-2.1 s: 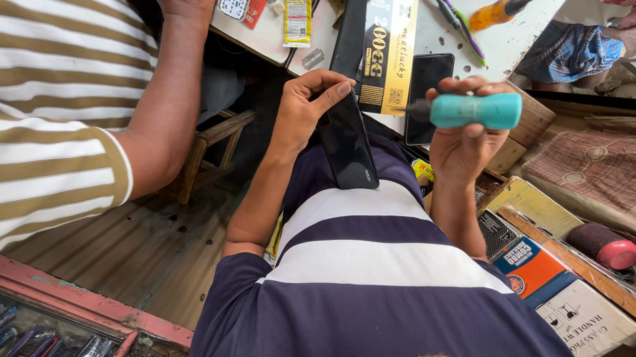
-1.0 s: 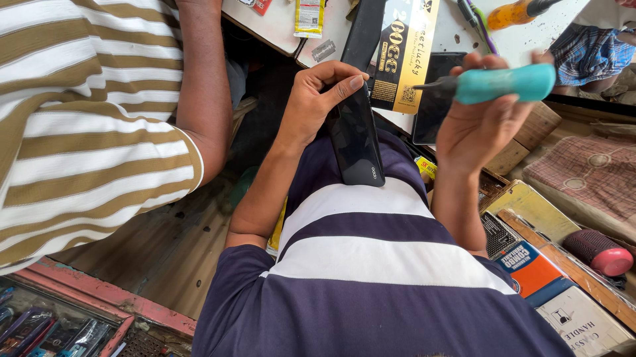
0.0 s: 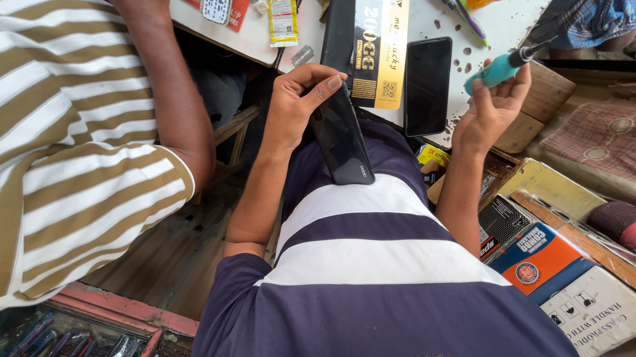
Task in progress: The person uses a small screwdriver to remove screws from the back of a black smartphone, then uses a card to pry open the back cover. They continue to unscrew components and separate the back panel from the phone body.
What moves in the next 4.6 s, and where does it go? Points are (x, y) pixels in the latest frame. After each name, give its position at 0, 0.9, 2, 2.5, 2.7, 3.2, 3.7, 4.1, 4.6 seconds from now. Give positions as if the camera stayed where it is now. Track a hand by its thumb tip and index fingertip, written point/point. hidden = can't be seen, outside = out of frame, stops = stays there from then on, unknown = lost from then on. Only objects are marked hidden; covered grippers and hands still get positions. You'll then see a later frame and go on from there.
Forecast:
black Oppo smartphone: (341, 134) (352, 136) (355, 139) (351, 141) (352, 140) (350, 139) (350, 137) (348, 138) (345, 139)
gold and black meetlucky card: (381, 48) (397, 50) (406, 61) (415, 68) (411, 68) (406, 66) (408, 76) (414, 88) (413, 99)
left hand: (339, 81)/(342, 76) (351, 86)/(353, 81) (358, 92)/(359, 83) (358, 95)/(358, 86) (360, 95)/(359, 86) (359, 94)/(358, 86) (354, 90)/(353, 83) (351, 93)/(351, 86) (343, 94)/(343, 87)
right hand: (475, 81)/(520, 63) (431, 121)/(402, 101) (372, 111)/(373, 97) (373, 119)/(376, 101) (378, 113)/(379, 99) (371, 114)/(372, 100) (373, 134)/(375, 125) (373, 144)/(376, 135) (377, 159)/(379, 148)

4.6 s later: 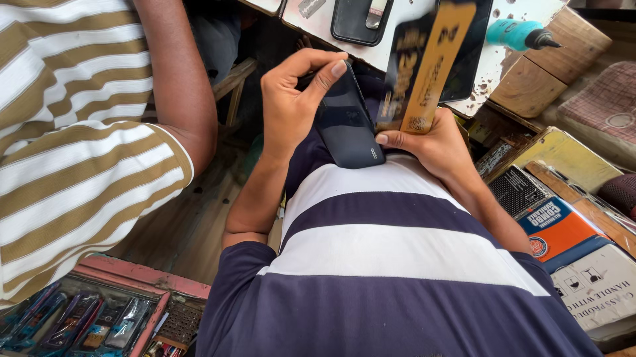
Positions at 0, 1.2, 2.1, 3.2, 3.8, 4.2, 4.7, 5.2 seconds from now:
black Oppo smartphone: (345, 119) (306, 29) (315, 31) (311, 26) (315, 26) (292, 21) (280, 10) (321, 42)
teal squeeze bottle with black nozzle: (517, 35) (527, 51) (469, 49) (472, 65) (481, 73) (571, 41) (506, 34) (513, 10)
gold and black meetlucky card: (422, 67) outside outside outside outside outside outside outside
left hand: (341, 66)/(341, 56) (332, 41)/(336, 22) (341, 42)/(341, 18) (340, 38)/(344, 16) (341, 37)/(343, 14) (317, 30)/(319, 7) (305, 22)/(305, 0) (346, 57)/(347, 36)
right hand: (380, 139)/(383, 125) (507, 74)/(541, 43) (459, 76)/(497, 10) (459, 88)/(493, 34) (487, 95)/(514, 40) (564, 62)/(589, 33) (480, 39)/(528, 14) (432, 78)/(414, 48)

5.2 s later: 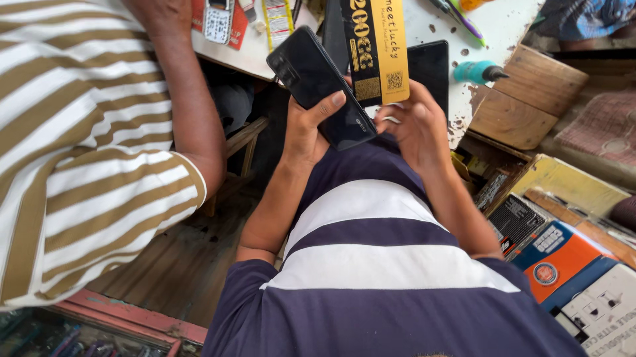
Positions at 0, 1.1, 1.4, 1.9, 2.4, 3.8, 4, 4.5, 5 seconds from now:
black Oppo smartphone: (320, 85) (370, 142) (371, 142) (368, 135) (360, 139) (370, 142) (372, 146) (376, 148) (377, 141)
gold and black meetlucky card: (376, 45) (394, 78) (397, 80) (396, 100) (433, 107) (400, 68) (409, 72) (415, 83) (460, 72)
left hand: (340, 96)/(341, 80) (377, 111)/(378, 96) (379, 112)/(380, 98) (373, 105)/(373, 90) (363, 107)/(359, 95) (381, 153)/(384, 123) (377, 146)/(382, 121) (379, 139)/(385, 124) (383, 133)/(387, 118)
right hand: (414, 108)/(398, 86) (393, 145)/(389, 129) (391, 144)/(386, 135) (392, 152)/(389, 144) (399, 155)/(399, 153) (387, 126)/(379, 120) (391, 127)/(386, 114) (397, 137)/(391, 133) (412, 131)/(410, 120)

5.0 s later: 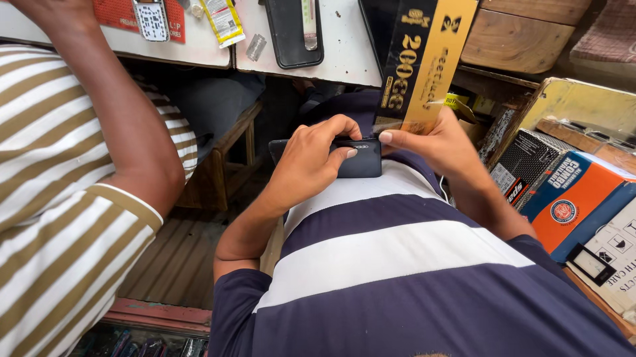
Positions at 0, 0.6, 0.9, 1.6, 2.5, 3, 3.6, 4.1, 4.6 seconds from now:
black Oppo smartphone: (348, 161) (349, 164) (348, 165) (346, 165) (344, 165) (342, 149) (356, 150) (356, 149) (353, 146)
gold and black meetlucky card: (422, 61) (385, 76) (423, 86) (428, 77) (396, 98) (405, 52) (348, 25) (363, 25) (451, 12)
left hand: (352, 150)/(352, 135) (353, 153)/(354, 136) (352, 153)/(352, 137) (353, 154)/(350, 138) (351, 152)/(347, 137) (351, 135)/(333, 112) (366, 121)/(351, 92) (359, 114)/(347, 99) (357, 111)/(346, 98)
right hand: (384, 138)/(380, 124) (384, 137)/(375, 126) (383, 141)/(381, 129) (381, 149)/(387, 139) (381, 167)/(387, 159) (385, 121)/(378, 115) (383, 96)/(374, 91) (391, 104)/(409, 104) (398, 97)/(394, 84)

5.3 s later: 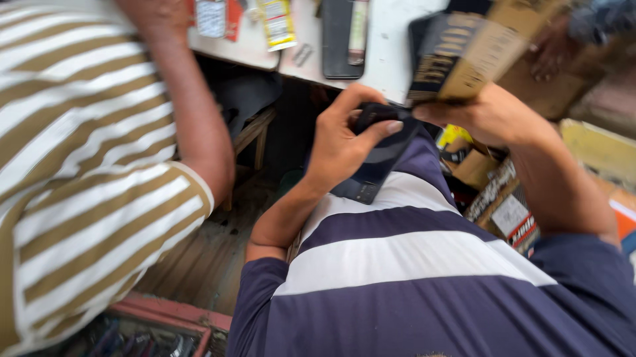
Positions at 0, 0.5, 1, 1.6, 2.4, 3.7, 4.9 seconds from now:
black Oppo smartphone: (376, 154) (366, 156) (357, 154) (360, 150) (365, 148) (373, 150) (356, 155)
gold and black meetlucky card: (472, 48) (468, 11) (411, 16) (446, 27) (463, 31) (383, 48) (437, 22)
left hand: (397, 128)/(382, 107) (387, 125)/(368, 103) (369, 110)/(345, 108) (366, 105)/(343, 108) (380, 118)/(362, 103) (386, 121)/(371, 112) (366, 111)/(341, 101)
right hand: (423, 117)/(417, 103) (411, 103)/(425, 112) (389, 94)/(406, 108) (392, 97)/(391, 84) (406, 99)/(406, 84) (415, 111)/(405, 90) (385, 99)/(384, 87)

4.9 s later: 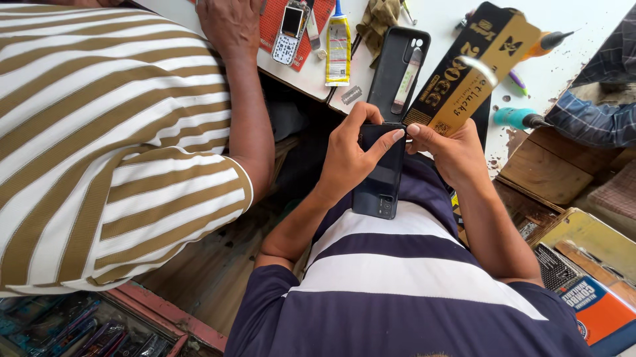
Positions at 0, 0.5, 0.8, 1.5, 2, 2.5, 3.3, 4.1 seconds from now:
black Oppo smartphone: (381, 171) (367, 153) (367, 160) (363, 158) (369, 160) (369, 159) (372, 157) (376, 154)
teal squeeze bottle with black nozzle: (517, 118) (517, 118) (516, 107) (488, 123) (479, 106) (452, 115) (459, 120) (478, 132)
gold and black meetlucky card: (473, 71) (409, 40) (410, 56) (401, 56) (414, 67) (413, 67) (411, 71) (412, 76)
left hand: (398, 133)/(378, 120) (367, 110)/(358, 103) (365, 114)/(357, 109) (365, 120)/(359, 109) (372, 121)/(367, 115) (372, 118)/(367, 113) (373, 116)/(368, 111) (373, 113)/(369, 107)
right hand: (415, 128)/(415, 118) (486, 119)/(497, 121) (487, 114)/(540, 102) (495, 137)/(527, 90) (483, 121)/(507, 79) (447, 135)/(478, 95) (440, 144)/(473, 111) (444, 166)/(476, 135)

